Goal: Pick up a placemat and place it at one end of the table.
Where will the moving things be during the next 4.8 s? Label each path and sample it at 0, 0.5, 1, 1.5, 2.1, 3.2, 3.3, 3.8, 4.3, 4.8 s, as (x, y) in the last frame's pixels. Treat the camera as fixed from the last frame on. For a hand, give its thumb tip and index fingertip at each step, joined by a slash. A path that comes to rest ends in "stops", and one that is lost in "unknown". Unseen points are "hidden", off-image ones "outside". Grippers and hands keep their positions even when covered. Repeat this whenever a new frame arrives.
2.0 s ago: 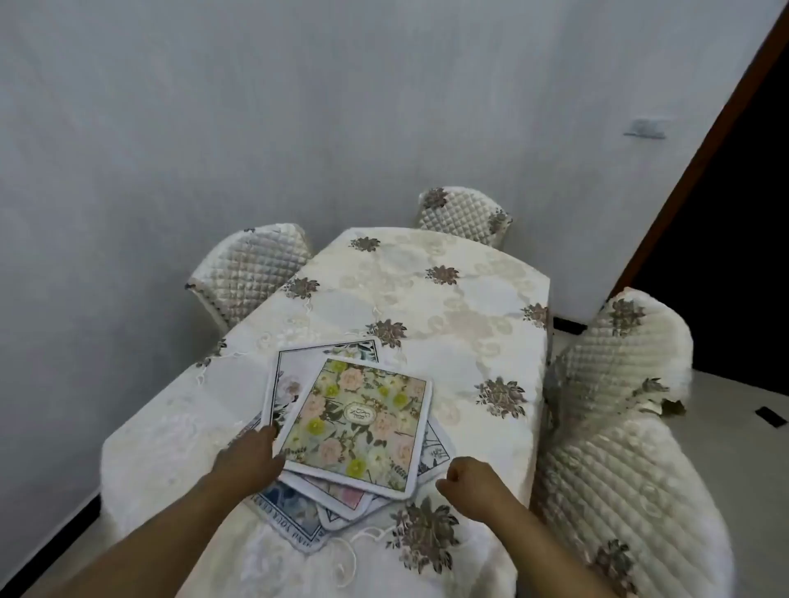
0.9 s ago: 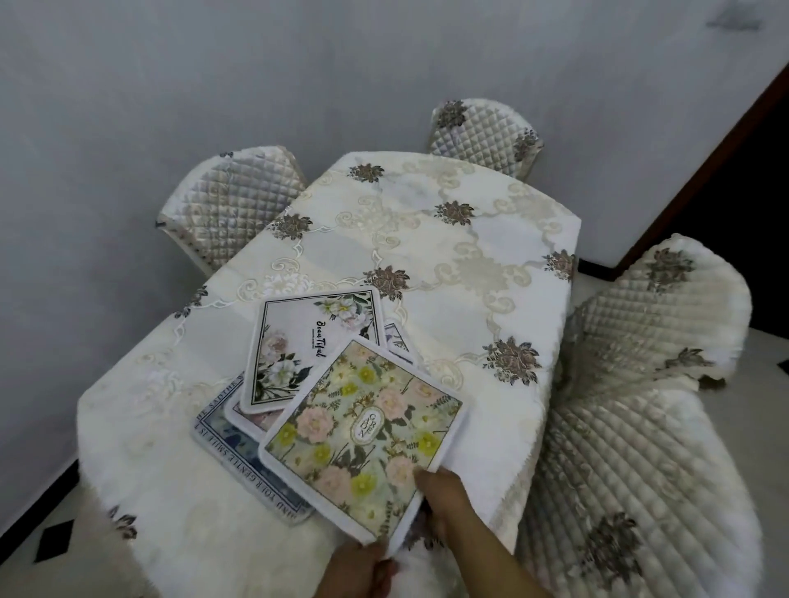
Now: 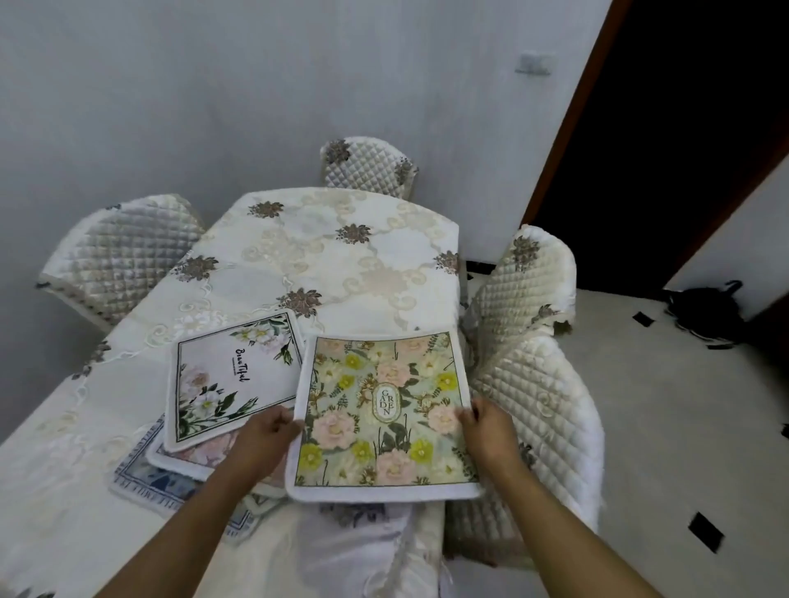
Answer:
green and yellow floral placemat: (386, 407) (674, 363) outside (660, 232) (500, 221) (407, 260) (406, 265) (406, 272) (403, 276) (408, 269)
left hand: (298, 423)/(294, 437) (571, 370)/(567, 387) (712, 356)/(713, 370) (610, 250)/(612, 260) (510, 255)/(521, 262) (412, 278)/(419, 278) (412, 284)/(420, 283) (417, 287)/(421, 290) (422, 289)/(422, 294) (434, 284)/(428, 291)
right hand: (461, 407)/(462, 418) (774, 373)/(780, 387) outside (709, 222)/(722, 229) (519, 187)/(529, 187) (421, 229)/(432, 224) (421, 232)/(431, 227) (422, 233)/(428, 232) (423, 233)/(426, 235) (430, 228)/(428, 227)

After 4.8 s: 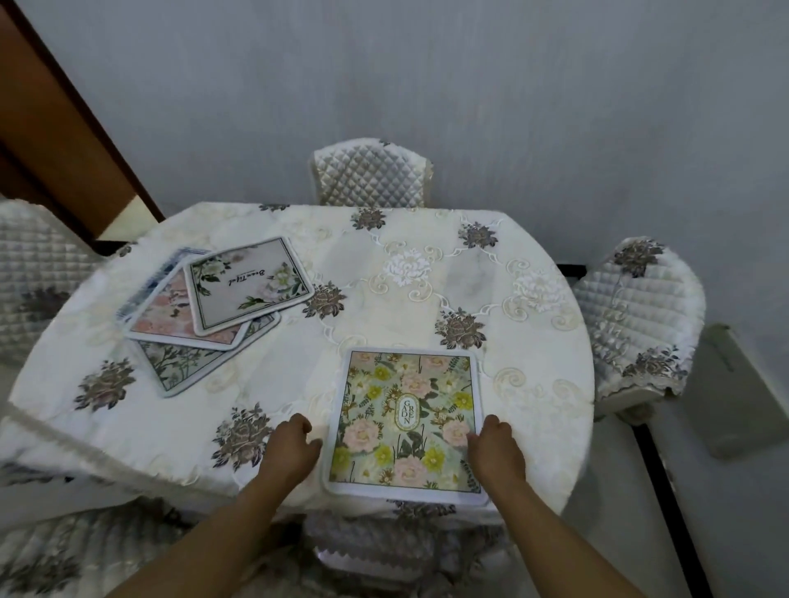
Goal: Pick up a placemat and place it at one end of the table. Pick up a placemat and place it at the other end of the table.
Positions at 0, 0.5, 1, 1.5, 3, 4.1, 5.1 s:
left hand: (319, 441)/(307, 432) (132, 443)/(123, 427) outside outside outside outside (145, 114)/(154, 115)
right hand: (471, 431)/(484, 431) (277, 414)/(295, 400) outside/(3, 458) outside outside (10, 129)/(20, 132) (115, 149)/(112, 155)

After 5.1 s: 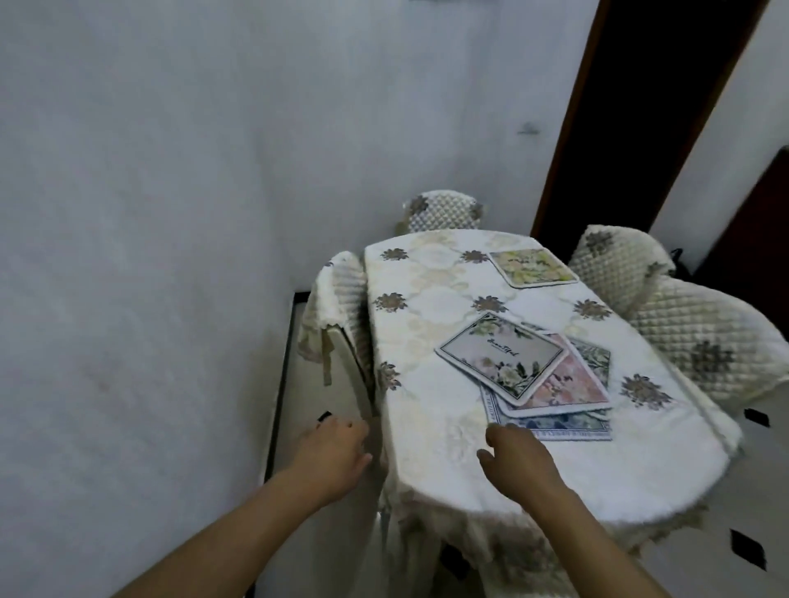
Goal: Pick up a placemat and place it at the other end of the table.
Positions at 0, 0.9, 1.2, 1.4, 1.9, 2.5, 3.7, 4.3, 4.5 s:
white placemat with script lettering and corner flowers: (502, 353) (502, 353) (502, 353) (502, 353) (497, 351) (456, 300) (419, 292) stops
left hand: (370, 447)/(361, 439) (384, 286)/(385, 283) (420, 295)/(423, 291) (436, 310)/(434, 306) (449, 329)/(443, 327) (423, 271)/(417, 272) (395, 268)/(392, 267) stops
right hand: (479, 447)/(492, 447) (451, 331)/(459, 337) (474, 346)/(476, 349) (493, 357)/(501, 364) (515, 380)/(528, 392) (456, 324)/(447, 328) (407, 312)/(399, 313) stops

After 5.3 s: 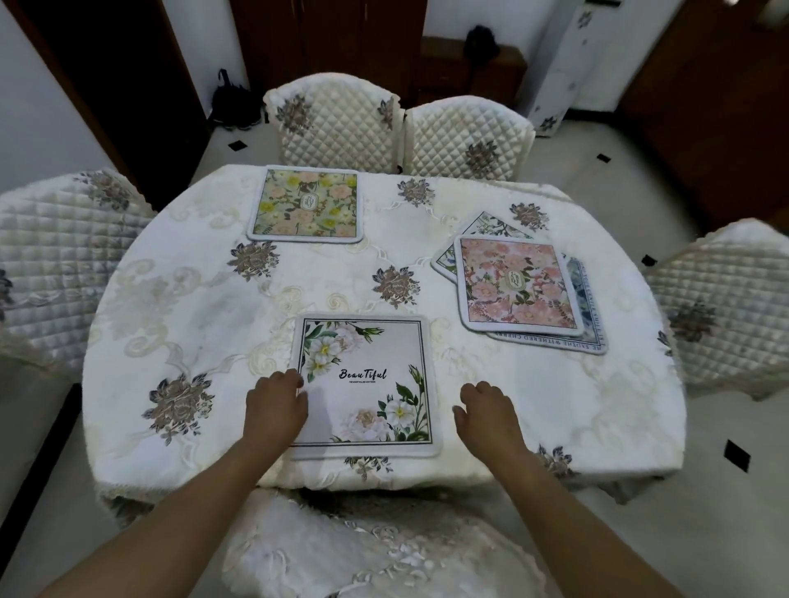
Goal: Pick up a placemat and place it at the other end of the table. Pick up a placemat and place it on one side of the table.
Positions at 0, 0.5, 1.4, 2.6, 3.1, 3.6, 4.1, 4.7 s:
pink floral placemat: (515, 282) (515, 282) (515, 282) (506, 287) (522, 275) (490, 287) (411, 309) (327, 333)
left hand: (301, 392)/(297, 386) (435, 393)/(426, 387) (518, 339)/(504, 334) (468, 300)/(461, 307) (484, 285)/(483, 292) (464, 326)/(468, 337) (362, 371)/(364, 388) (235, 407)/(241, 418)
right hand: (457, 405)/(466, 405) (588, 375)/(590, 370) (648, 321)/(647, 319) (577, 299)/(580, 305) (604, 279)/(616, 285) (577, 281)/(598, 284) (509, 304)/(531, 312) (434, 332)/(453, 345)

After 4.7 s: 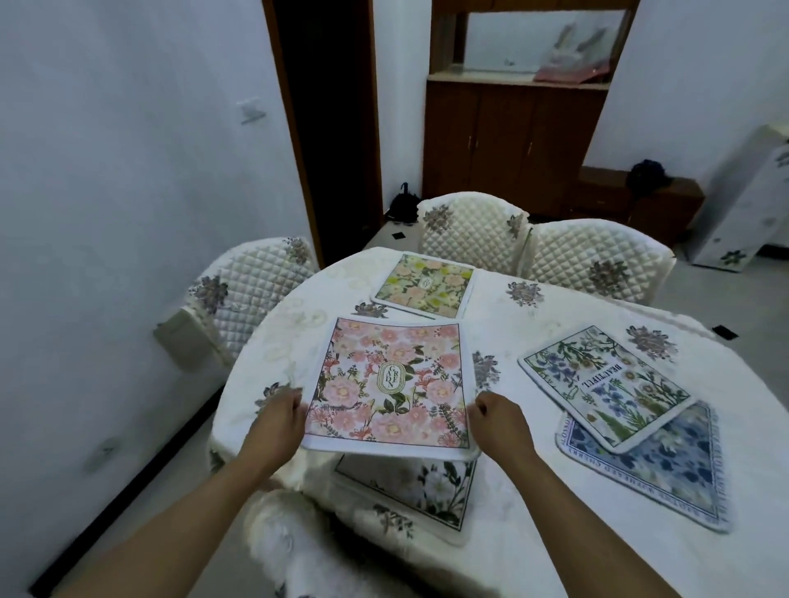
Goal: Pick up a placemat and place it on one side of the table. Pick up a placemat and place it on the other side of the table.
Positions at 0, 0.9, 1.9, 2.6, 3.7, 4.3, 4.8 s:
pink floral placemat: (390, 381) (265, 328) (285, 291) (298, 324) (313, 338) (317, 346) (317, 346)
left hand: (302, 404)/(302, 414) (203, 327)/(194, 333) (263, 259)/(256, 261) (304, 280)/(300, 278) (311, 293)/(313, 290) (342, 211)/(343, 212) (355, 181)/(355, 181)
right hand: (475, 407)/(485, 422) (324, 367)/(317, 375) (275, 337)/(261, 335) (249, 352)/(239, 348) (259, 353)/(259, 358) (285, 247)/(284, 243) (338, 208)/(333, 199)

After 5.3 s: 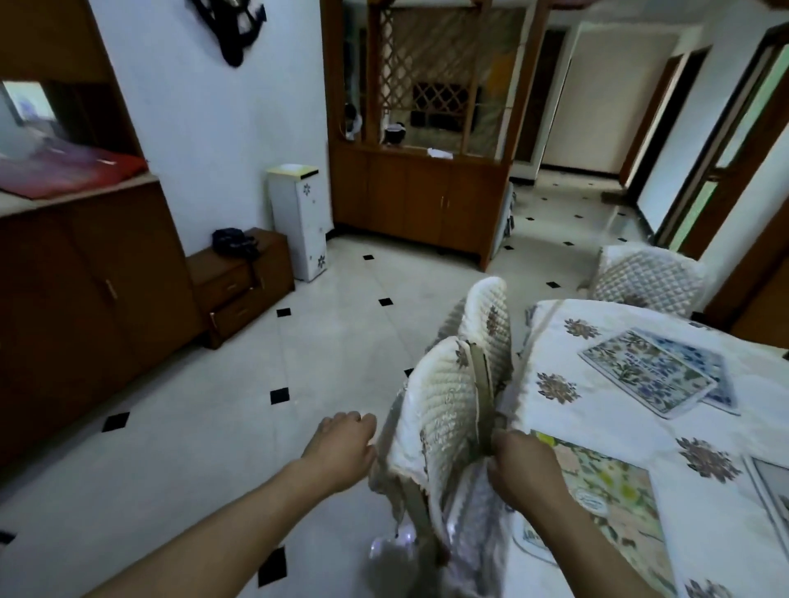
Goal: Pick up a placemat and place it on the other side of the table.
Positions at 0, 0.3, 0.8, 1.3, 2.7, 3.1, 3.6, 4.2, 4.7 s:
left hand: (375, 440)/(368, 435) (369, 372)/(363, 371) (341, 282)/(336, 283) (342, 239)/(339, 239) (519, 224)/(520, 225) (561, 240)/(563, 241) (606, 264)/(611, 266) (603, 322)/(599, 321) (607, 334)/(604, 335)
right hand: (497, 462)/(494, 458) (452, 383)/(455, 382) (400, 290)/(401, 286) (393, 257)/(393, 256) (523, 247)/(523, 248) (567, 262)/(565, 259) (577, 280)/(574, 272) (642, 372)/(645, 380) (667, 400)/(662, 406)

